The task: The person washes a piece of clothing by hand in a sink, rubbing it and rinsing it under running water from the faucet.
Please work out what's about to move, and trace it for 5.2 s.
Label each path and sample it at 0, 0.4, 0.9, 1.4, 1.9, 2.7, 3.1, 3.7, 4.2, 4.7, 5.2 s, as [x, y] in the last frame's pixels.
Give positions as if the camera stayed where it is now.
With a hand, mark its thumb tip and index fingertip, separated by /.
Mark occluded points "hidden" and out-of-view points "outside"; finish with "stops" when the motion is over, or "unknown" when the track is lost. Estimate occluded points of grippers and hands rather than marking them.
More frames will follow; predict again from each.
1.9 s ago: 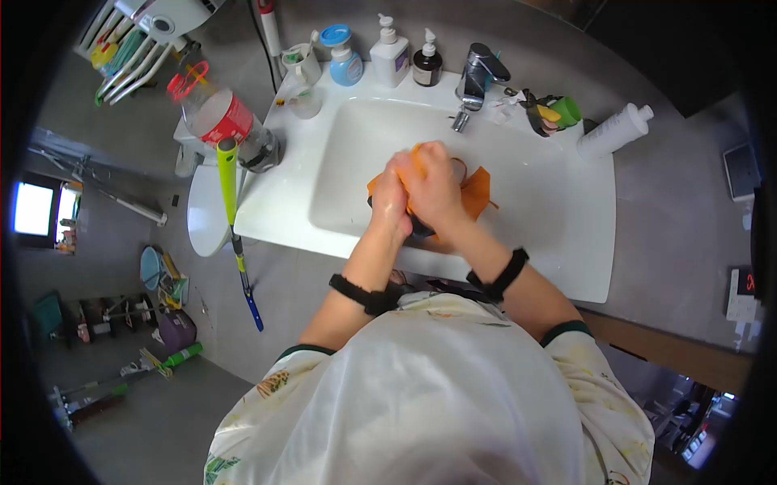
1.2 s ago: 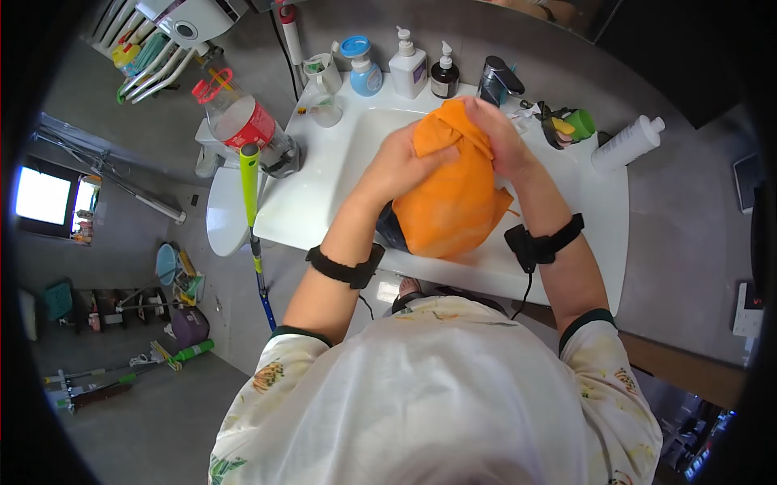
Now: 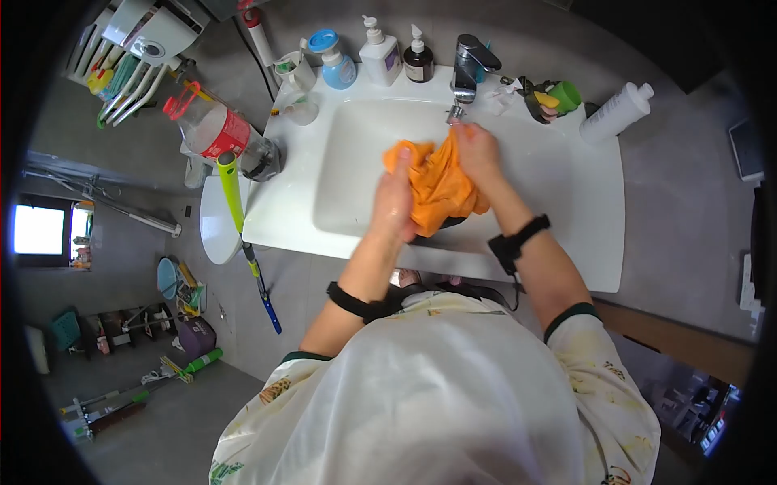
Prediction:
orange and black garment: [437, 184] [417, 171] [435, 177] [434, 204] [449, 210] [431, 213] [435, 204] [434, 204] [428, 182] [445, 178] [420, 181]
left hand: [405, 150]/[424, 152] [352, 145]/[326, 127] [362, 161]/[378, 159] [404, 158]/[424, 155] [392, 163]/[411, 164] [407, 165]/[426, 166] [400, 157]/[423, 161] [412, 165]/[432, 166] [343, 146]/[356, 139] [422, 149]/[428, 142] [350, 143]/[380, 130]
right hand: [454, 123]/[459, 136] [490, 131]/[493, 114] [496, 158]/[482, 148] [409, 155]/[422, 147] [377, 197]/[392, 190] [404, 152]/[412, 158] [425, 146]/[431, 150] [420, 140]/[425, 159] [467, 123]/[472, 139] [466, 167]/[471, 146] [457, 187]/[449, 160]

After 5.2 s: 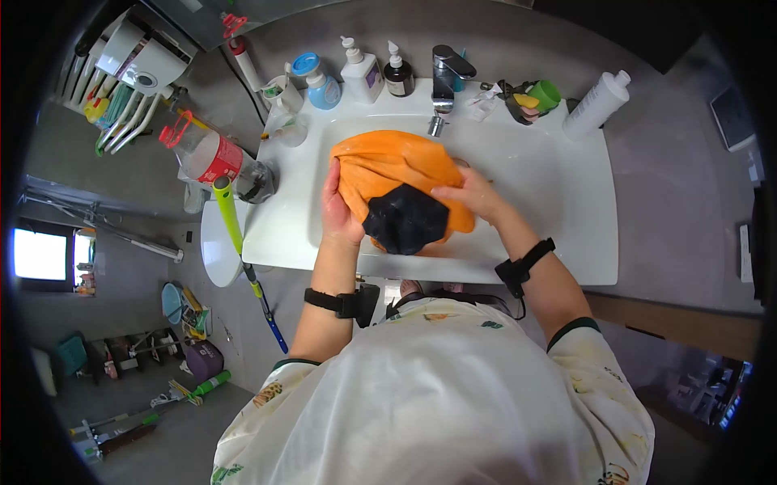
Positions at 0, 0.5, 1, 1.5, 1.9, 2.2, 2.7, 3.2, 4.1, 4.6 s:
orange and black garment: [403, 192] [417, 211] [423, 207] [425, 200] [423, 205] [400, 213] [405, 201] [420, 196] [414, 196] [431, 209]
left hand: [333, 161]/[361, 146] [376, 177]/[398, 172] [395, 173]/[413, 170] [364, 173]/[387, 170] [381, 172]/[403, 170] [374, 171]/[397, 169] [331, 170]/[350, 164] [383, 218]/[382, 193] [366, 162]/[384, 160] [380, 176]/[399, 179]
right hand: [440, 194]/[431, 170] [378, 173]/[388, 171] [400, 152]/[406, 161] [373, 199]/[378, 175] [373, 196]/[383, 179] [383, 169]/[389, 158] [441, 147]/[437, 147] [479, 127]/[469, 118] [356, 205]/[371, 196] [374, 198]/[388, 183]

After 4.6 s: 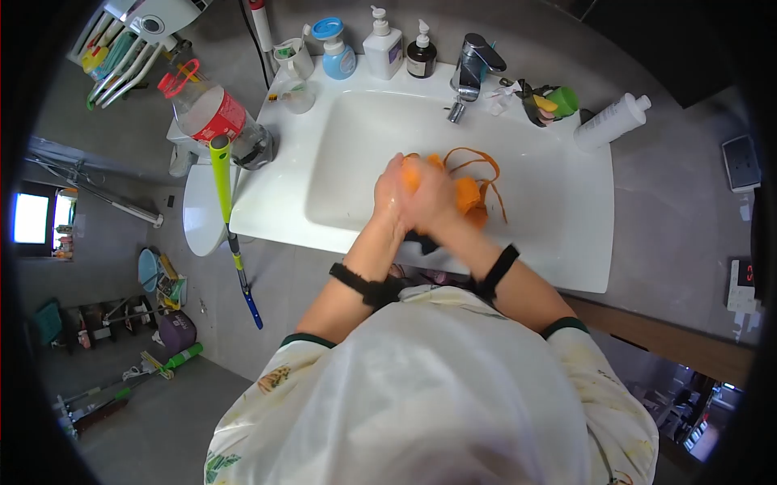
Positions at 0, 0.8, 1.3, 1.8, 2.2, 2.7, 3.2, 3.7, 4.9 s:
orange and black garment: [447, 196] [449, 170] [398, 167] [431, 186] [436, 188] [432, 182] [449, 172] [449, 197] [402, 168]
left hand: [395, 155]/[415, 161] [426, 156]/[411, 119] [356, 150]/[379, 145] [406, 161]/[426, 156] [418, 153]/[433, 154] [402, 148]/[421, 153] [412, 201]/[396, 162] [427, 165]/[445, 168] [327, 135]/[366, 130]
right hand: [391, 177]/[406, 163] [462, 99]/[442, 111] [452, 179]/[449, 179] [410, 138]/[422, 137] [420, 134]/[430, 143] [442, 134]/[445, 133] [494, 152]/[480, 137] [430, 131]/[439, 142] [464, 183]/[460, 171]

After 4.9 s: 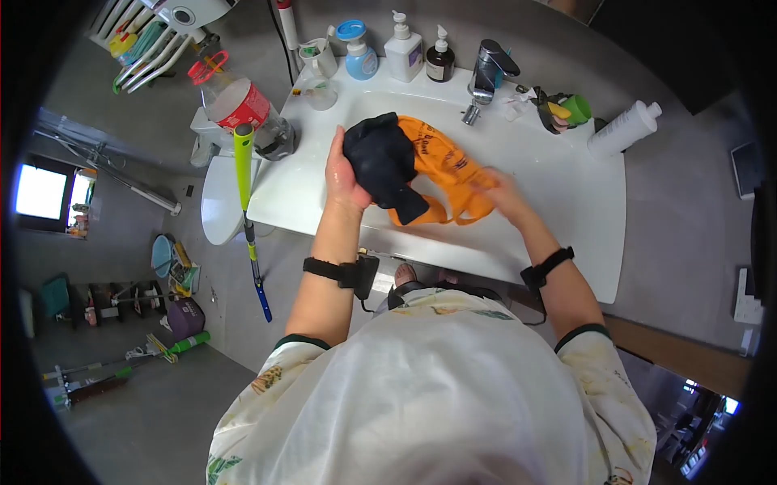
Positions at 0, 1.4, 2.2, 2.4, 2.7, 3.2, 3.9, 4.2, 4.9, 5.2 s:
orange and black garment: [415, 164] [458, 190] [444, 207] [446, 179] [424, 186] [448, 192] [452, 158] [430, 179] [443, 165] [442, 183]
left hand: [345, 127]/[382, 124] [409, 163]/[427, 161] [423, 161]/[438, 164] [416, 150]/[437, 149] [384, 150]/[408, 147] [434, 152]/[448, 157] [418, 180]/[417, 162] [395, 147]/[406, 147] [389, 140]/[418, 136] [413, 147]/[434, 146]
right hand: [476, 183]/[473, 171] [399, 188]/[409, 171] [427, 143]/[430, 152] [470, 115]/[463, 132] [439, 201]/[442, 181] [447, 135]/[455, 138] [475, 100]/[457, 117] [458, 195]/[458, 167] [426, 187]/[436, 145] [422, 134]/[437, 145]

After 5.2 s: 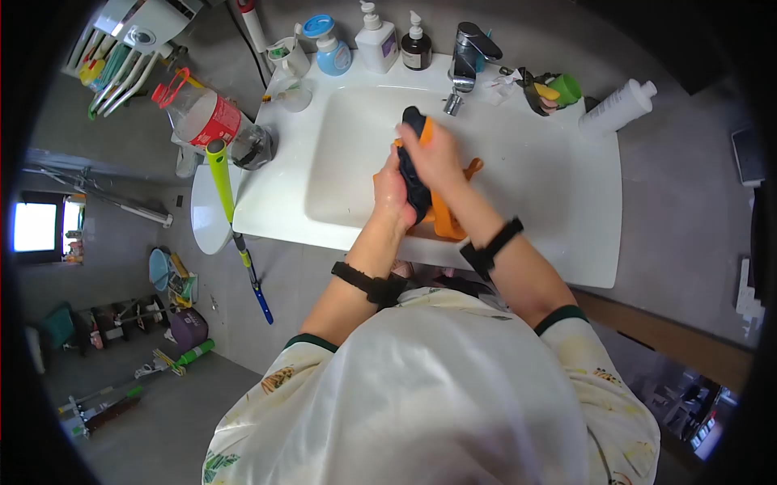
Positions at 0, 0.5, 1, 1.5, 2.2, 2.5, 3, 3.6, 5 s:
orange and black garment: [425, 182] [424, 183] [424, 189] [410, 185] [439, 164] [418, 175] [431, 191] [419, 201] [422, 177]
left hand: [392, 145]/[414, 142] [380, 149]/[404, 144] [401, 150]/[420, 152] [381, 150]/[401, 148] [388, 199]/[374, 143] [335, 147]/[345, 146] [380, 157]/[403, 157] [400, 161]/[415, 162] [359, 125]/[352, 127]
right hand: [399, 132]/[417, 142] [376, 184]/[394, 192] [413, 129]/[422, 148] [372, 175]/[391, 176] [496, 109]/[491, 118] [489, 185]/[474, 144] [391, 163]/[399, 161] [412, 142]/[419, 154] [488, 119]/[466, 128]

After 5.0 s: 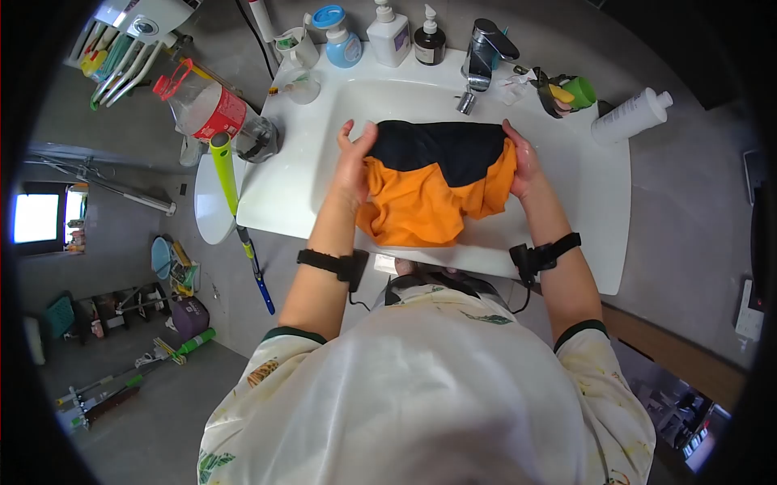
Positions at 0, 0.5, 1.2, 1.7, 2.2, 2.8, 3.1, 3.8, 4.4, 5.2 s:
orange and black garment: [433, 178] [464, 183] [449, 192] [456, 203] [441, 168] [452, 167] [444, 143] [443, 156] [444, 157] [446, 165]
left hand: [371, 123]/[362, 123] [426, 173]/[428, 145] [434, 154]/[450, 158] [438, 170]/[442, 171] [433, 157]/[429, 152] [460, 181]/[460, 164] [414, 143]/[441, 162] [424, 145]/[439, 145] [424, 159]/[412, 147] [427, 161]/[444, 172]
right hand: [502, 121]/[479, 129] [537, 129]/[510, 133] [437, 142]/[447, 146] [480, 148]/[485, 153] [512, 34]/[503, 44] [469, 130]/[457, 135] [448, 152]/[456, 148] [423, 159]/[433, 153] [476, 118]/[474, 125] [460, 163]/[460, 145]

